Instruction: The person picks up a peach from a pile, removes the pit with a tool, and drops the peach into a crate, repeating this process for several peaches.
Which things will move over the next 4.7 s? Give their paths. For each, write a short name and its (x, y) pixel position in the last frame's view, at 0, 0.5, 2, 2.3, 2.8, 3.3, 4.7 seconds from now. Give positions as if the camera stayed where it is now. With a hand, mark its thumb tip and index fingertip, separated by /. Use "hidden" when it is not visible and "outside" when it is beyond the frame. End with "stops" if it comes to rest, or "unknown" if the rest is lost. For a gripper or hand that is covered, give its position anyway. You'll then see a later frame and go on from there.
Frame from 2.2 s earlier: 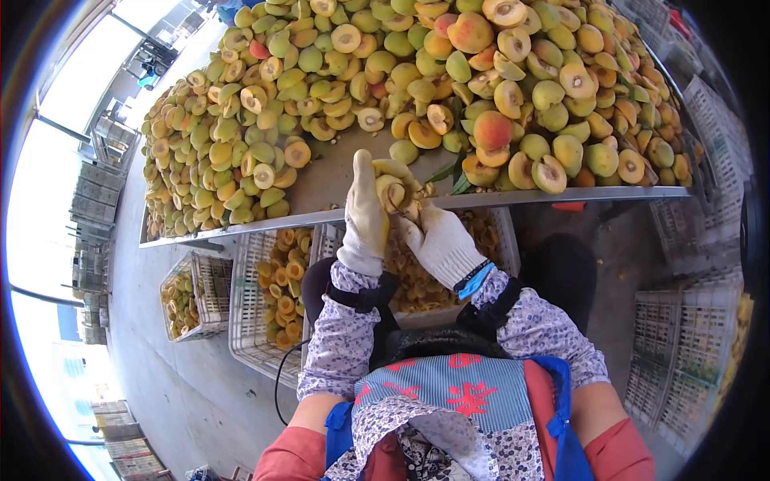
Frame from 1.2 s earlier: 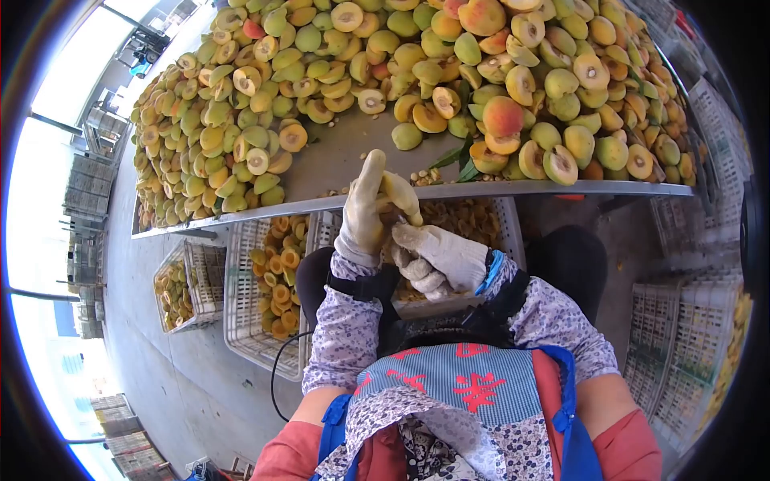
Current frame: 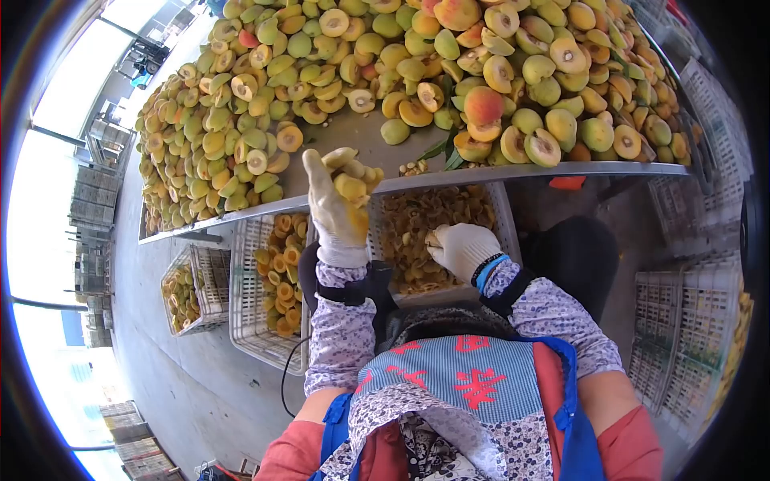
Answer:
metal pitting tool: (431, 244) (415, 227) (403, 207) (401, 208) (406, 214) stops
green-yellow peach half: (395, 131) (395, 131) (393, 190) (394, 191) (398, 196) stops
left hand: (309, 157)/(348, 159) (369, 133)/(346, 122) (376, 163)/(400, 174) (371, 164)/(401, 177) (385, 167)/(407, 180) (369, 164)/(402, 182) (378, 168)/(407, 189)
right hand: (430, 244)/(437, 239) (417, 234)/(426, 225) (405, 219)/(422, 214) (394, 223)/(402, 223) (408, 224)/(422, 213) (401, 225)/(416, 217) (401, 231)/(410, 221)

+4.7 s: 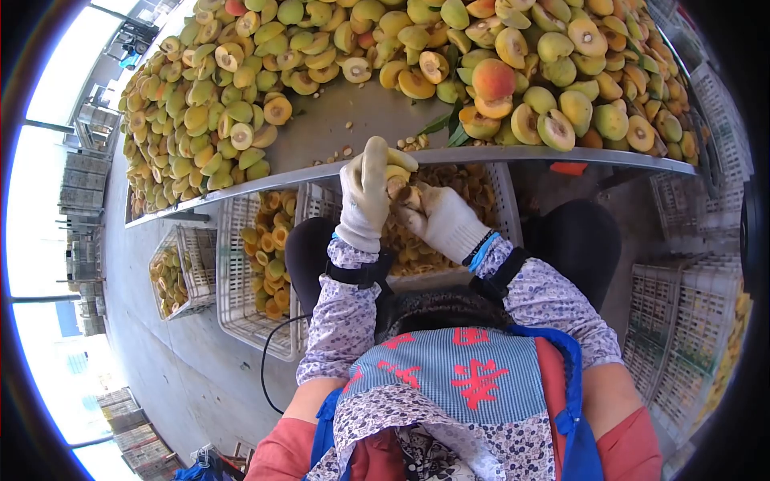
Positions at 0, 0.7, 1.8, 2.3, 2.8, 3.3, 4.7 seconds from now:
metal pitting tool: (403, 198) (406, 188) (400, 170) (398, 188) (407, 194) (411, 196) (383, 200)
green-yellow peach half: (396, 179) (395, 176) (380, 161) (388, 172) (398, 175) (403, 176) (373, 181)
left hand: (376, 142)/(407, 166) (358, 141)/(406, 154) (347, 131)/(389, 125) (349, 131)/(409, 150) (369, 126)/(419, 155) (378, 127)/(425, 160) (349, 138)/(390, 147)
right hand: (399, 213)/(408, 201) (399, 207)/(405, 198) (392, 188)/(397, 191) (395, 201)/(409, 195) (402, 206)/(412, 203) (408, 209)/(420, 199) (376, 209)/(387, 234)

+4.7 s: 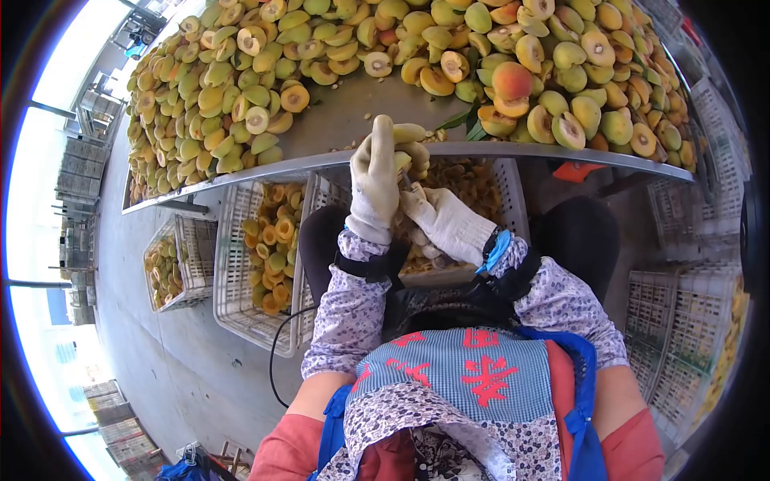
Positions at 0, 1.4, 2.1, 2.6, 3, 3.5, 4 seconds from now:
metal pitting tool: (407, 185) (440, 176) (455, 148) (446, 131) (434, 146) (430, 159) (432, 165)
yellow peach half: hidden hidden hidden (427, 101) (424, 132) (426, 143) (427, 147)
orange-yellow peach half: (437, 81) (437, 81) (441, 96) (462, 108) stops
left hand: (382, 119)/(418, 134) (260, 146)/(269, 148) (435, 87)/(423, 57) (415, 86)/(418, 80) (398, 109)/(421, 103) (401, 122)/(422, 115) (402, 128)/(419, 119)
right hand: (401, 194)/(408, 220) (435, 192)/(435, 218) (447, 160)/(439, 184) (446, 155)/(444, 155) (431, 163)/(427, 163) (429, 174)/(441, 174) (427, 179)/(434, 175)

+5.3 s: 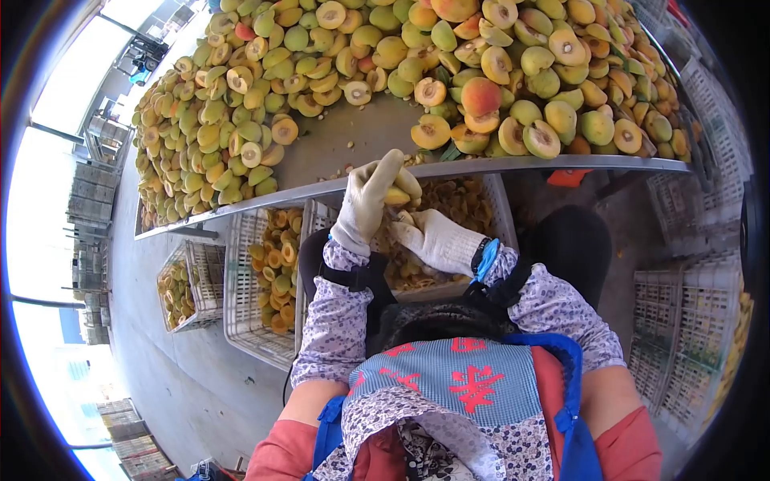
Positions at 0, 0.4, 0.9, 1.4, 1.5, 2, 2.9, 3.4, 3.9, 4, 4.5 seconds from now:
metal pitting tool: (395, 213) (389, 205) (421, 217) (442, 202) (432, 189) (417, 185) (391, 202) (389, 212) (384, 218) (388, 223) (400, 229)
yellow peach half: (396, 195) (388, 190) (263, 217) hidden hidden hidden hidden hidden hidden hidden hidden
orange-yellow peach half: (431, 131) (431, 131) (431, 131) (436, 128) (436, 132) (371, 159) (390, 186) (394, 192) (386, 195) (391, 196) (409, 203)
left hand: (389, 155)/(408, 191) (372, 148)/(391, 179) (240, 190)/(246, 191) (439, 135)/(418, 112) (440, 134)/(423, 115) (359, 145)/(360, 140) (362, 152)/(385, 163) (377, 158)/(394, 173) (358, 159)/(381, 170) (361, 160)/(385, 171) (376, 161)/(406, 168)
right hand: (388, 221)/(402, 247) (386, 214)/(398, 252) (419, 231)/(427, 224) (434, 209)/(443, 214) (433, 204)/(434, 226) (409, 196)/(408, 219) (388, 220)/(393, 221) (385, 223)/(392, 249) (384, 230)/(397, 251) (389, 237)/(398, 242) (397, 244)/(404, 256)

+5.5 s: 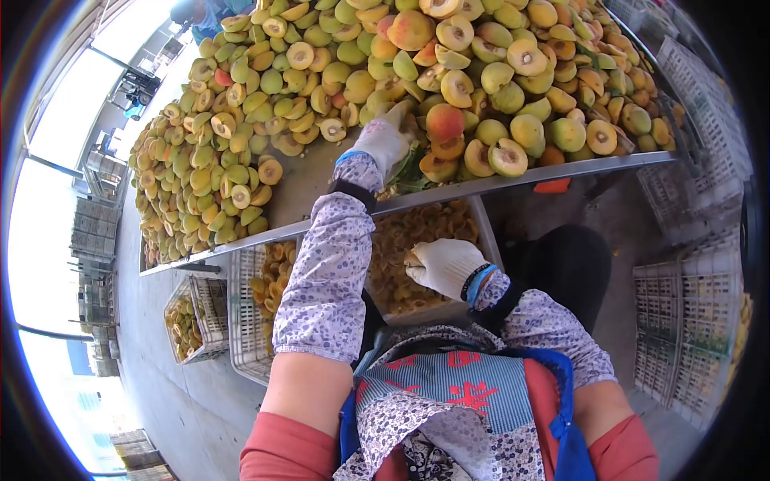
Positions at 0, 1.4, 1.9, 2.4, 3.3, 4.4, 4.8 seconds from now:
metal pitting tool: (411, 263) (378, 244) (368, 245) (404, 261) (382, 212) (375, 238) (374, 242)
orange peach half: (407, 121) (373, 225) (361, 233) (270, 253) hidden hidden hidden
green-yellow peach half: hidden (364, 159) (364, 159) (364, 159) (365, 196) (360, 227) (363, 229)
left hand: (415, 125)/(400, 103) (359, 184)/(383, 199) (341, 197)/(370, 201) (245, 226)/(256, 222) (336, 162)/(373, 172) (319, 199)/(369, 207) (329, 193)/(375, 206)
right hand: (410, 270)/(420, 263) (372, 251)/(380, 263) (367, 257)/(379, 287) (401, 268)/(407, 258) (383, 226)/(390, 216) (370, 254)/(377, 243) (369, 258)/(375, 261)

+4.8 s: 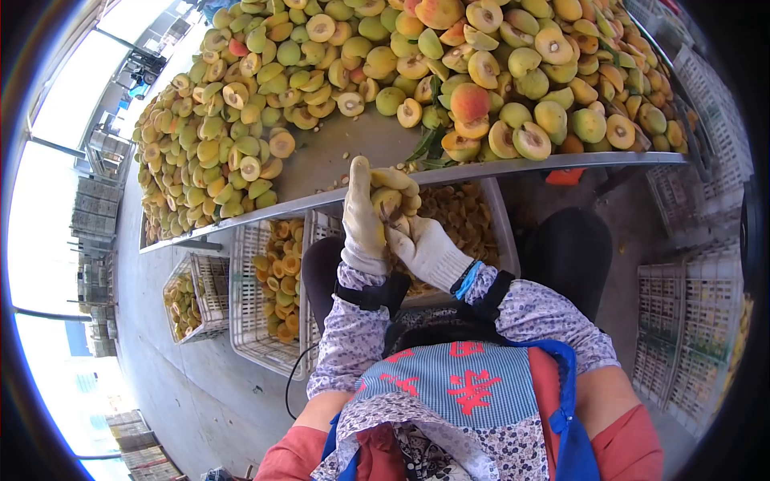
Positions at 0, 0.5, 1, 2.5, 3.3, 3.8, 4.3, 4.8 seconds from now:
metal pitting tool: (393, 218) (391, 221) (406, 249) (406, 190) (393, 207) (395, 215) (396, 225) (384, 242)
green-yellow peach half: (386, 202) (384, 209) (305, 206) hidden hidden hidden hidden hidden
green-yellow peach half: (390, 101) (390, 101) (390, 101) (396, 177) (391, 190) (398, 202) (402, 209) (374, 207)
left hand: (353, 161)/(399, 179) (368, 163)/(400, 194) (275, 179)/(292, 180) (374, 152)/(391, 146) (365, 151)/(399, 166) (384, 162)/(408, 188) (390, 170)/(411, 201) (336, 173)/(359, 181)
right hand: (388, 234)/(393, 238) (390, 234)/(402, 268) (407, 257)/(420, 250) (404, 203)/(418, 193) (393, 215)/(400, 231) (394, 221)/(400, 257) (391, 234)/(400, 265) (387, 258)/(397, 262)

